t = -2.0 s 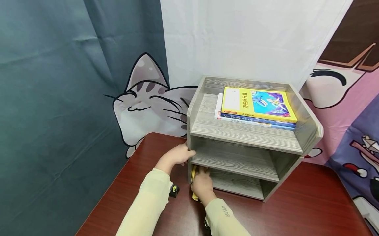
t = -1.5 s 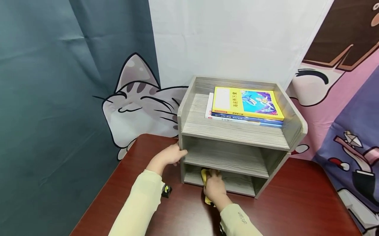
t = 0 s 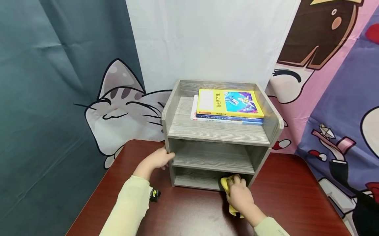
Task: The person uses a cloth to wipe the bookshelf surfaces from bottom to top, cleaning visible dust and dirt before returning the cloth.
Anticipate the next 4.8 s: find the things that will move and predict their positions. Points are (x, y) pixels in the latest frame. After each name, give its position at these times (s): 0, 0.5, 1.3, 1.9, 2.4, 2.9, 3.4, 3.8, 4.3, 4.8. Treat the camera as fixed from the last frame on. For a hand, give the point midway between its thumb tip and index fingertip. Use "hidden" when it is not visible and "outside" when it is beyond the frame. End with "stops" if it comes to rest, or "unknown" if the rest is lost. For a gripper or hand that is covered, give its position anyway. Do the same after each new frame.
yellow cleaning cloth: (230, 195) (239, 195) (240, 172) (222, 170) (238, 171) (221, 170) (228, 171) (237, 172) (228, 170) (225, 170)
left hand: (173, 152) (173, 154) (173, 153) (172, 154) (172, 153) (172, 153) (173, 153) (173, 153) (173, 154) (172, 133)
right hand: (228, 190) (231, 186) (239, 170) (222, 169) (238, 170) (222, 168) (229, 168) (237, 169) (229, 168) (226, 167)

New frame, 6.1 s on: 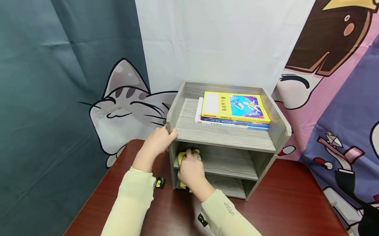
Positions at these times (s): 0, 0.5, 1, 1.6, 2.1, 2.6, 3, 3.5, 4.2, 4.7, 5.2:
yellow cleaning cloth: (183, 166) (179, 167) (179, 168) (178, 171) (176, 164) (172, 160) (173, 167) (172, 160) (174, 161) (178, 165) (181, 166)
right hand: (184, 165) (179, 167) (179, 166) (175, 159) (175, 149) (173, 148) (175, 154) (174, 150) (174, 150) (177, 160) (181, 164)

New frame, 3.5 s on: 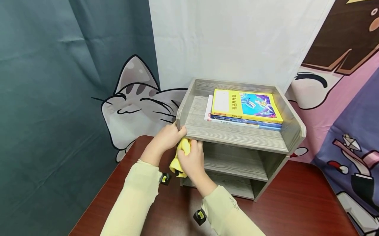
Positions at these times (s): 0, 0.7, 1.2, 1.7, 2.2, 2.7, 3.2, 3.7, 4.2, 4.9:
yellow cleaning cloth: (181, 157) (182, 159) (186, 163) (189, 164) (203, 166) (218, 168) (234, 170) (249, 171) (252, 170) (264, 180)
left hand: (184, 127) (184, 126) (184, 128) (183, 129) (184, 129) (184, 128) (184, 128) (184, 128) (223, 159) (263, 169)
right hand: (182, 148) (183, 148) (185, 157) (189, 162) (203, 164) (218, 166) (235, 168) (251, 171) (252, 174) (302, 134)

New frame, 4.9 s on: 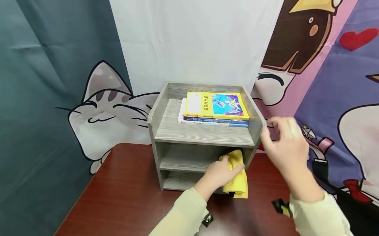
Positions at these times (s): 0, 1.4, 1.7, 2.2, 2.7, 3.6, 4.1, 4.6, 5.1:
yellow cleaning cloth: (237, 174) (247, 165) (243, 167) (248, 162) (239, 160) (180, 159) (183, 164) (225, 138) (252, 134)
left hand: (236, 164) (248, 162) (243, 167) (250, 161) (240, 165) (182, 161) (183, 170) (229, 136) (253, 126)
right hand: (263, 128) (259, 110) (259, 111) (259, 111) (258, 110) (260, 109) (263, 110) (264, 116) (264, 117)

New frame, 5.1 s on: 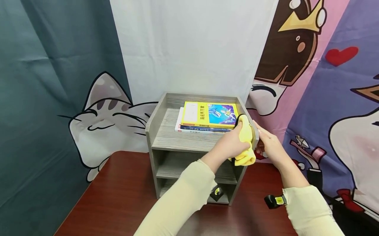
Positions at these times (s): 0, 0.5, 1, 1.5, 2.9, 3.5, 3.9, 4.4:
yellow cleaning cloth: (245, 142) (247, 142) (248, 152) (244, 148) (171, 138) (217, 139) (235, 141) (185, 138)
left hand: (246, 134) (249, 135) (252, 144) (247, 143) (171, 139) (224, 144) (243, 147) (187, 143)

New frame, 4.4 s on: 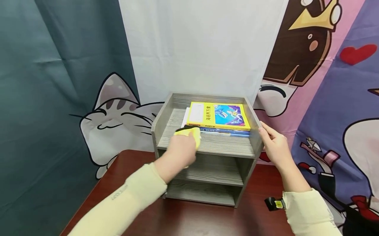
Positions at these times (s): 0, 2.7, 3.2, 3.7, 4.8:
yellow cleaning cloth: (190, 138) hidden (168, 113) (168, 112) (165, 115)

